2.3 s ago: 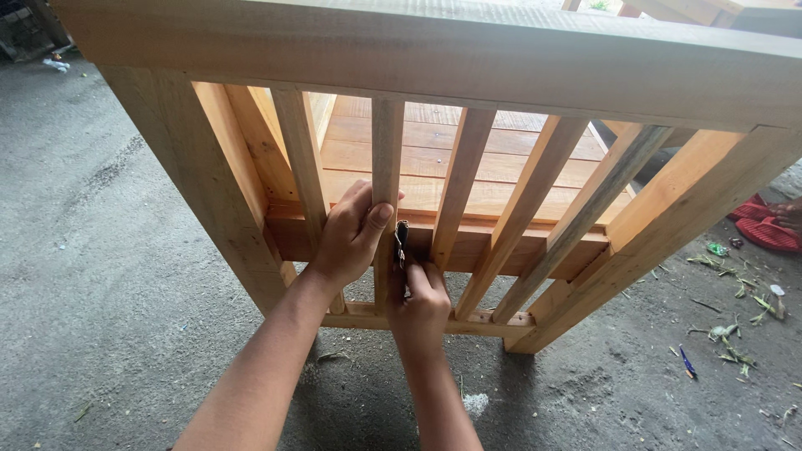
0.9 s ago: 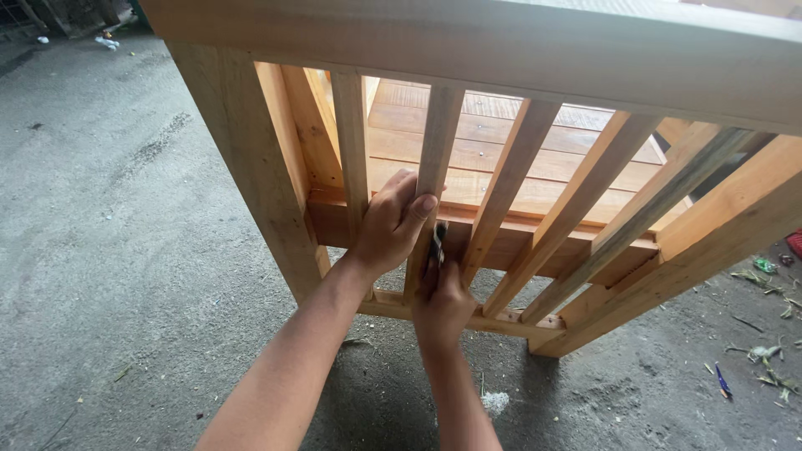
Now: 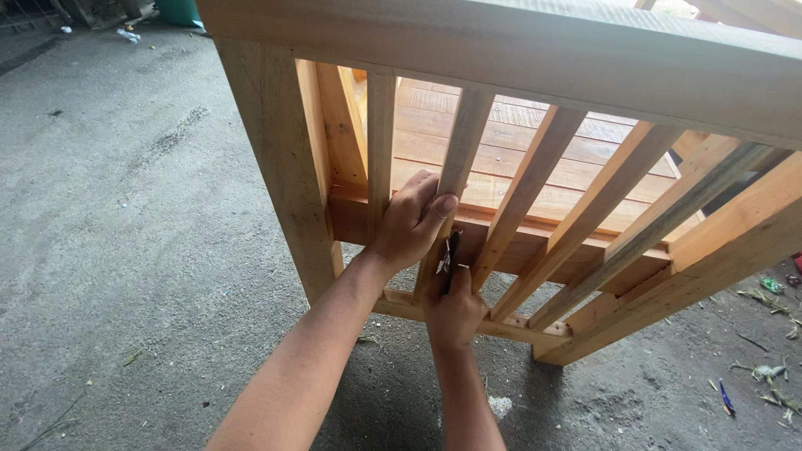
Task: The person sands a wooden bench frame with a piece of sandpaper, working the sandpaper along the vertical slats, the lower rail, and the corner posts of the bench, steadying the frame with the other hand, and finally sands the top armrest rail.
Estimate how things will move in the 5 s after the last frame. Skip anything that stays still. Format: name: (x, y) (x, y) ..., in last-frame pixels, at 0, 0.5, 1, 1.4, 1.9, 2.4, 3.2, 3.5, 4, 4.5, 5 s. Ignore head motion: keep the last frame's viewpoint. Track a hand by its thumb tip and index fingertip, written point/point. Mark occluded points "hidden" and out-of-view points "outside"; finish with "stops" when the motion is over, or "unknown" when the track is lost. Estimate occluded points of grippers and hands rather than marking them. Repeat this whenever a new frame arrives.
folded dark sandpaper: (450, 258) (462, 266) (459, 232) (468, 234) (479, 221) (458, 246) (463, 251) (473, 269) (474, 253) (487, 229) (461, 246)
left hand: (454, 198)/(461, 194) (455, 198)/(459, 191) (455, 200)/(458, 198) (455, 200)/(453, 201) (455, 201)/(451, 203) (457, 202)/(458, 199) (460, 193)/(462, 190) (441, 249)/(430, 208) (481, 269)/(467, 267) (492, 250)/(482, 243) (463, 265)/(463, 261)
right hand: (443, 259)/(449, 268) (454, 268)/(458, 271) (453, 249)/(454, 249) (461, 248)/(464, 253) (461, 246)/(463, 257) (452, 251)/(459, 265) (458, 259)/(470, 253) (463, 276)/(471, 292) (528, 293)/(505, 271) (574, 223)/(603, 198) (562, 225)/(584, 205)

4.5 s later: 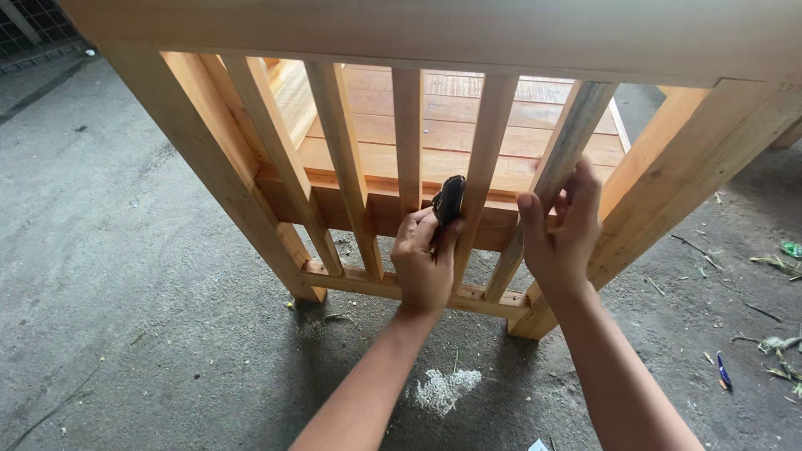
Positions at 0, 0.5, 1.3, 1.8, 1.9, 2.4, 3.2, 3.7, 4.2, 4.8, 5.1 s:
folded dark sandpaper: (449, 203) (432, 223) (426, 204) (430, 184) (431, 225) (450, 247) (464, 222) (465, 221) (469, 217) (461, 225) (467, 220)
left hand: (454, 224)/(445, 217) (434, 242)/(434, 238) (432, 228)/(430, 242) (434, 205)/(429, 218) (431, 232)/(430, 236) (454, 259)/(452, 264) (460, 229)/(455, 233) (460, 228)/(455, 228) (465, 234)/(458, 231) (456, 235)/(454, 239) (460, 234)/(461, 235)
right hand: (528, 189)/(559, 161) (514, 192)/(536, 169) (504, 201)/(533, 178) (500, 203)/(529, 179) (500, 201)/(528, 177) (527, 199)/(555, 184) (540, 195)/(567, 182) stops

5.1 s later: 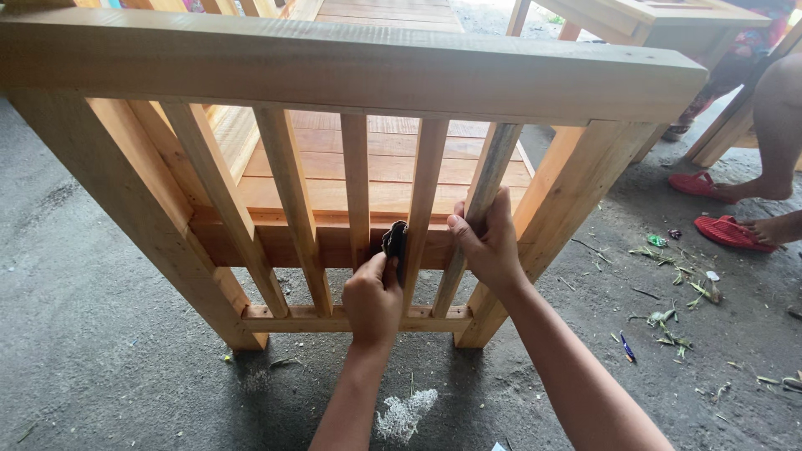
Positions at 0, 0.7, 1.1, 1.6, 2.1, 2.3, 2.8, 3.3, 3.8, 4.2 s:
folded dark sandpaper: (396, 243) (399, 238) (400, 236) (402, 237) (398, 252) (397, 253) (400, 241) (407, 231) (402, 229) (399, 226)
left hand: (392, 256)/(392, 257) (392, 252)/(392, 250) (392, 256)/(395, 248) (417, 251)/(402, 261) (401, 265)/(396, 261) (397, 265)/(397, 261) (400, 256)/(399, 255) (401, 252)/(402, 251) (402, 243)/(402, 246) (397, 245)/(397, 251)

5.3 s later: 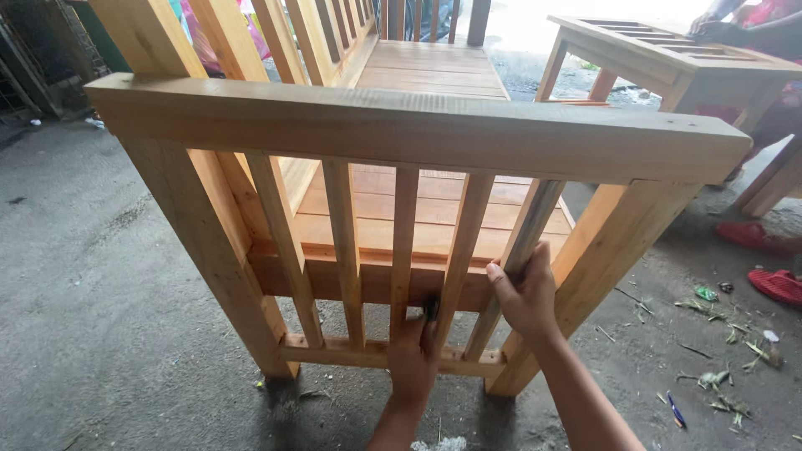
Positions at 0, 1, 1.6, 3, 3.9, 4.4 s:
folded dark sandpaper: (430, 311) (446, 261) (433, 283) (426, 314) (449, 270) (429, 309)
left hand: (430, 317)/(431, 305) (440, 283)/(438, 280) (434, 309)/(444, 284) (414, 270)/(414, 246) (415, 274)/(414, 252) (414, 266)/(416, 242)
right hand: (491, 263)/(515, 257) (490, 267)/(517, 254) (434, 313)/(437, 265) (433, 307)/(437, 302) (442, 297)/(444, 294) (435, 302)/(439, 298)

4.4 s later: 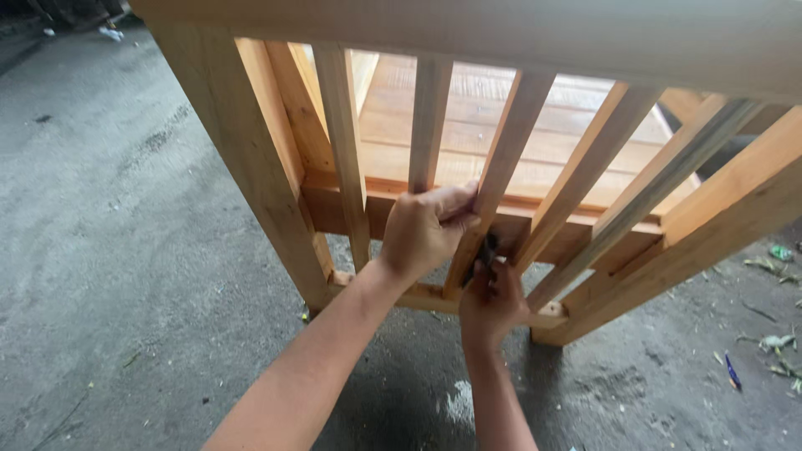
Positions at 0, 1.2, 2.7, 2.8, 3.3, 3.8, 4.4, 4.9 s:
folded dark sandpaper: (485, 256) (492, 239) (483, 256) (500, 222) (487, 238) (475, 258) (507, 241) (517, 213)
left hand: (477, 208)/(483, 181) (470, 213)/(481, 177) (460, 214)/(480, 184) (454, 215)/(476, 182) (449, 209)/(472, 188) (445, 214)/(464, 185) (451, 219)/(473, 184) (450, 218)/(475, 183)
right hand: (492, 249)/(497, 244) (494, 236)/(498, 229) (489, 257)/(490, 251) (496, 251)/(498, 236) (491, 250)/(495, 235) (478, 256)/(478, 259) (503, 253)/(505, 253) (509, 246)/(510, 239)

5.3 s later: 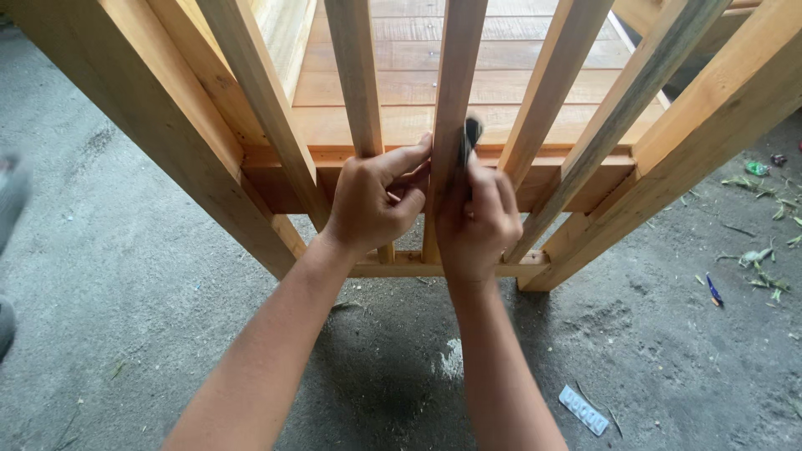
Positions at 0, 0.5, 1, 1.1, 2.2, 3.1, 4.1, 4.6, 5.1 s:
folded dark sandpaper: (466, 148) (485, 178) (566, 174) (564, 173) (487, 221) (524, 235) (504, 227) (522, 203) (528, 170)
left hand: (412, 181)/(428, 136) (411, 182)/(432, 135) (419, 180)/(429, 139) (415, 181)/(431, 131) (478, 168)/(483, 150) (487, 213)/(514, 155) (475, 185)/(504, 142) (471, 187)/(497, 140) (478, 181)/(498, 142)
right hand: (466, 192)/(466, 181) (485, 201)/(492, 185) (560, 182)/(577, 179) (562, 181)/(574, 175) (493, 220)/(499, 211) (528, 234)/(533, 228) (514, 231)/(517, 218) (524, 216)/(528, 205) (528, 203)/(526, 194)

